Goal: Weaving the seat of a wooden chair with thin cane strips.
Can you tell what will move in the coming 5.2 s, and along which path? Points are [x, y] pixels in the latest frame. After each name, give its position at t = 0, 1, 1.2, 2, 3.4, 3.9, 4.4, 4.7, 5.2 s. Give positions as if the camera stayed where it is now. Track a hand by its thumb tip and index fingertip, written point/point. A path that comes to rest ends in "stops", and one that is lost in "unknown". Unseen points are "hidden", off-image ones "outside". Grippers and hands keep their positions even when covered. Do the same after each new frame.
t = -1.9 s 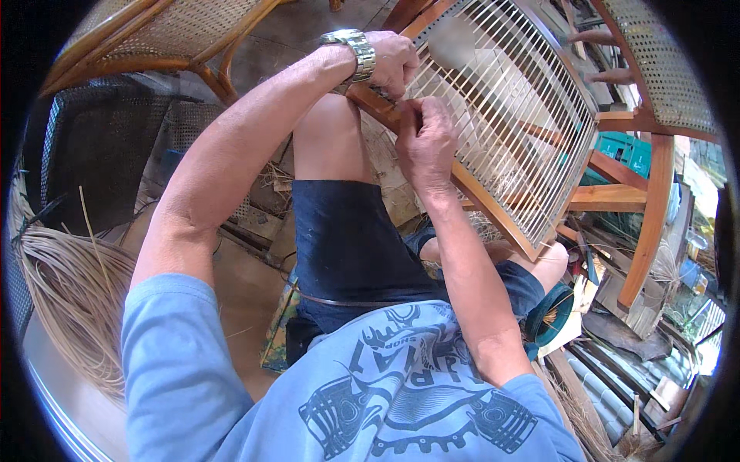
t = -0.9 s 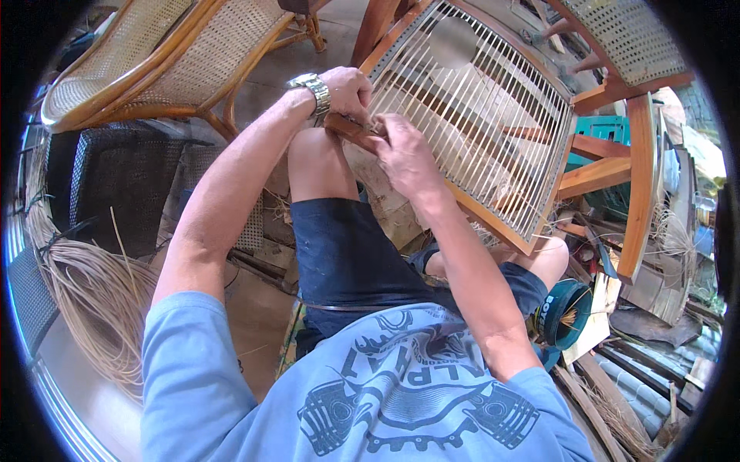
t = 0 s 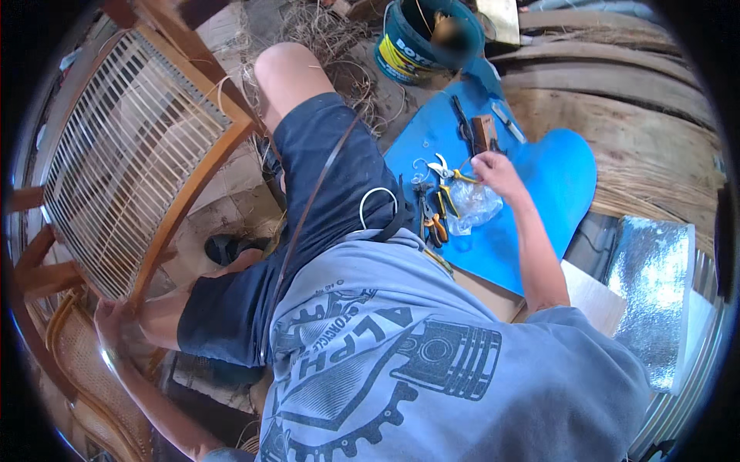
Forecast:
small metal hammer: [421, 210] [412, 198] hidden hidden [119, 309] [125, 314] [363, 86] hidden hidden
left hand: [118, 299]/[117, 306] [117, 325]/[114, 329] [130, 271]/[125, 280] [128, 288]/[125, 296] [126, 286]/[121, 293] [127, 286]/[122, 290] [120, 290]/[121, 293] [99, 268]/[96, 260] [101, 264]/[99, 257]
right hand: [472, 162]/[472, 165] [410, 215]/[423, 203] [424, 209]/[428, 199] [425, 171]/[423, 163] [136, 300]/[117, 297] [141, 302]/[121, 301] [398, 100]/[393, 84] [464, 148]/[469, 144] [450, 178]/[458, 170]

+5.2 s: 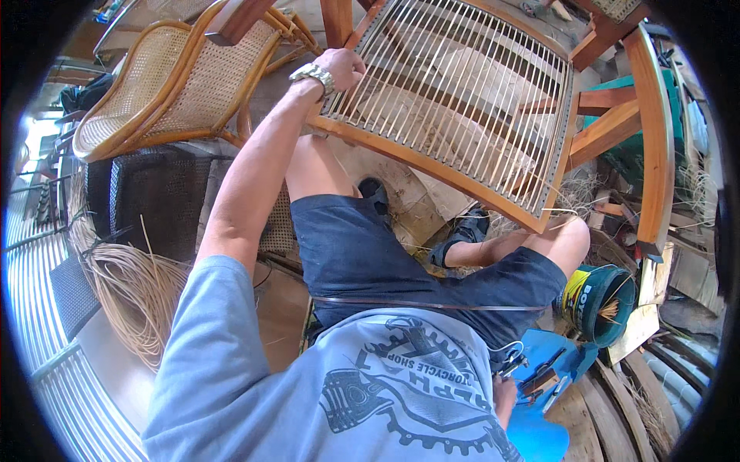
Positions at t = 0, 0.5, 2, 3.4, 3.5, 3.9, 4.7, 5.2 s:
long thin cane strip: hidden [422, 102] [439, 134] [439, 125] [440, 127] [441, 128] [444, 123] [443, 121]
left hand: [358, 75]/[362, 70] [362, 78]/[358, 77] [344, 90]/[340, 90] [344, 82]/[337, 83] [345, 83]/[336, 84] [341, 83]/[335, 86] [340, 86]/[333, 80] [348, 73]/[352, 67]
right hand: [498, 377]/[504, 380] [564, 260]/[568, 253] [553, 196]/[558, 201] stops

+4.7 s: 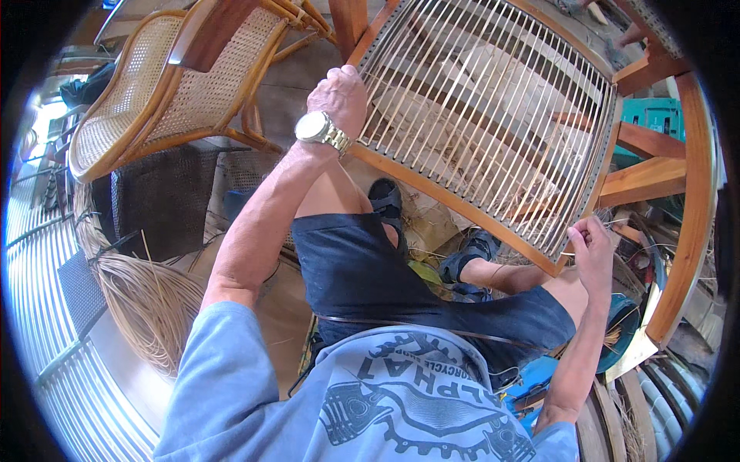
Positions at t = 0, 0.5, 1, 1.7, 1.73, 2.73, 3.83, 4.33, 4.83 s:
long thin cane strip: [468, 144] [468, 140] [461, 140] [446, 155] [447, 155] [459, 155] [481, 182] [505, 200] [509, 214]
left hand: [353, 89]/[344, 82] [362, 75]/[366, 67] [327, 90]/[320, 90] [315, 98]/[320, 97] [317, 97]/[323, 98] [341, 108]/[339, 106] [326, 154]/[318, 152] [230, 127]/[216, 132] [309, 138]/[297, 145]
right hand: [574, 231]/[578, 234] [574, 232]/[578, 235] [573, 230]/[577, 233] [609, 248]/[615, 241] [618, 247]/[625, 238] [686, 308]/[682, 269] [576, 219]/[578, 224] [617, 276]/[621, 279] [657, 325]/[658, 323]

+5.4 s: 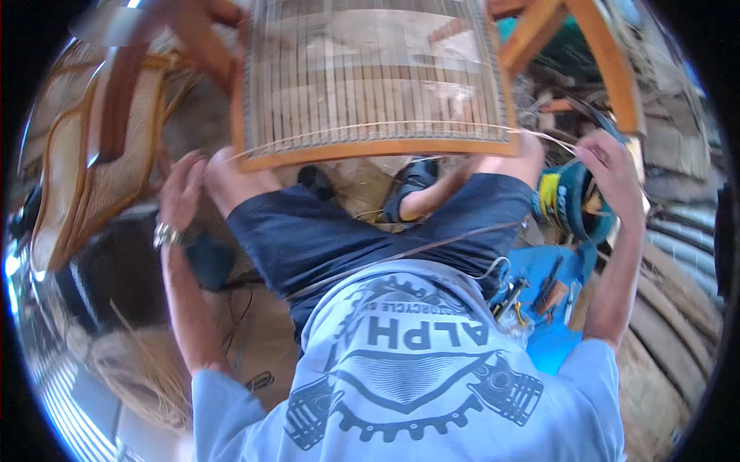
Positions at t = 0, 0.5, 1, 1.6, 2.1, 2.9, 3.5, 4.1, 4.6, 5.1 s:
left hand: [199, 166]/[197, 155] [210, 173]/[204, 180] [149, 193]/[142, 190] [205, 167]/[204, 172] [201, 165]/[201, 171] [199, 170]/[199, 167] [162, 187]/[161, 195] [161, 211]/[156, 210] [209, 170]/[210, 162] [206, 166]/[201, 185]
right hand: [581, 152]/[583, 152] [555, 137]/[557, 135] [504, 116]/[504, 102] [512, 137]/[496, 112] [516, 122]/[517, 118] [511, 123]/[507, 127] [506, 131]/[503, 125] [513, 134]/[509, 124] [465, 153]/[464, 145] [464, 152]/[459, 156]

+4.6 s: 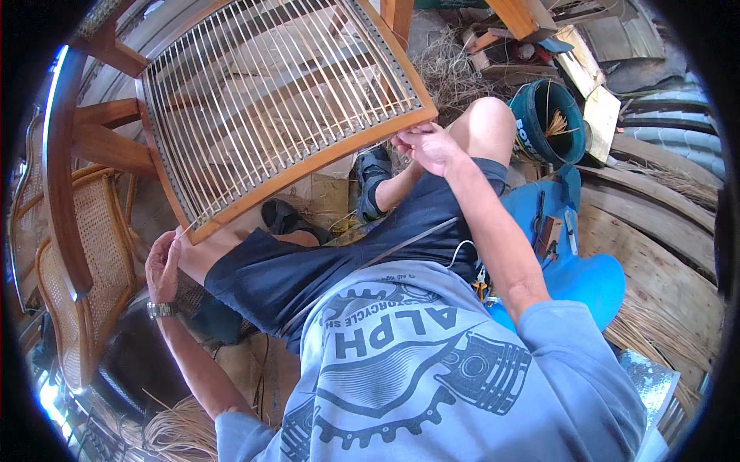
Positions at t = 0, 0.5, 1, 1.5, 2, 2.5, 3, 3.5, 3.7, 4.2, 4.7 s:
long thin cane strip: [303, 143] [295, 146] [284, 152] [276, 161] [295, 154] [317, 162] [287, 145] [269, 153] [268, 154] [273, 151] [294, 168]
left hand: [175, 242]/[175, 234] [173, 239]/[175, 256] [178, 235]/[179, 251] [173, 247]/[172, 255] [374, 210]/[366, 200] [394, 159]/[392, 154] [383, 125]/[381, 116] [377, 117]/[374, 109] [375, 119]/[371, 112] [370, 115]/[365, 108] [395, 169]/[389, 161]
right hand: [400, 131]/[397, 123] [401, 130]/[398, 135] [403, 135]/[407, 137] [389, 113]/[386, 106] [393, 100]/[384, 102] [421, 143]/[414, 140] [400, 127]/[392, 128] outside outside outside [410, 75]/[412, 72]

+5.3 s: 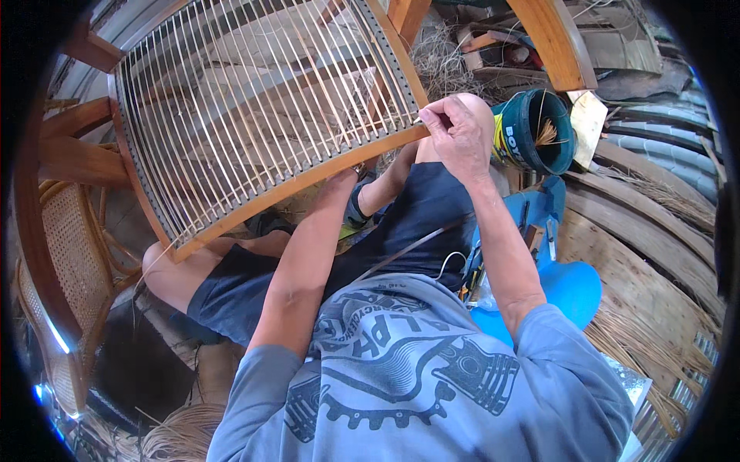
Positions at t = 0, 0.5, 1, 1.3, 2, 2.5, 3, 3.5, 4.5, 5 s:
long thin cane strip: [295, 159] [290, 159] [288, 154] [268, 164] [268, 164] [268, 164] [265, 176] [284, 171] [271, 172] [277, 169]
left hand: [374, 203]/[365, 193] [356, 189]/[346, 181] [339, 149]/[328, 141] [306, 160]/[303, 147] [322, 182]/[316, 172] [173, 267]/[169, 259] [168, 240]/[167, 243] [164, 247]/[167, 248] [165, 251]/[170, 255] [172, 243]/[172, 247]
right hand: [425, 113]/[429, 113] [415, 120]/[421, 119] [422, 121]/[427, 116] [426, 121]/[430, 107] [415, 126]/[424, 89] [412, 173]/[416, 129] [384, 159]/[367, 118] [377, 159]/[371, 125] [314, 195]/[288, 146] [250, 221]/[222, 198]

